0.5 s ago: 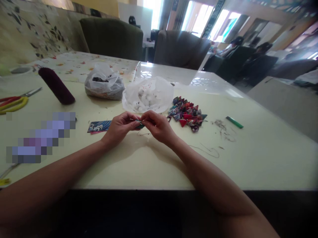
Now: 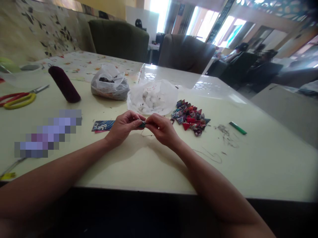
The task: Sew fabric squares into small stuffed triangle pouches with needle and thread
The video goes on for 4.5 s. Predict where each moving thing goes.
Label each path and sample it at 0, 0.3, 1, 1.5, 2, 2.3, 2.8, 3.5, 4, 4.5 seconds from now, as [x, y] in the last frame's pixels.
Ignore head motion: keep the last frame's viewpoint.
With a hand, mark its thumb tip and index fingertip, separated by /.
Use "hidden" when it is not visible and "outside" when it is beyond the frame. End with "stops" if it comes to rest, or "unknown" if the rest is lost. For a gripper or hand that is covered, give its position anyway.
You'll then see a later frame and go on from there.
sewing needle with thread: [146, 122] [146, 122] [145, 124] [144, 122] [148, 121] [151, 117] [145, 120] stops
left hand: [144, 121]/[139, 121] [143, 121]/[139, 123] [146, 126]/[146, 121] [144, 121]/[142, 122] [143, 120]/[141, 121] [145, 122]/[143, 122] [145, 122]/[144, 120] [145, 122]/[144, 120] [145, 123]/[145, 120] [145, 122]/[143, 122]
right hand: [146, 125]/[148, 127] [148, 124]/[151, 127] [148, 125]/[147, 126] [141, 125]/[147, 121] [147, 121]/[149, 125] [152, 117]/[154, 119] [148, 122]/[144, 123] [146, 122]/[142, 123] [147, 123]/[143, 124] [147, 123]/[146, 126]

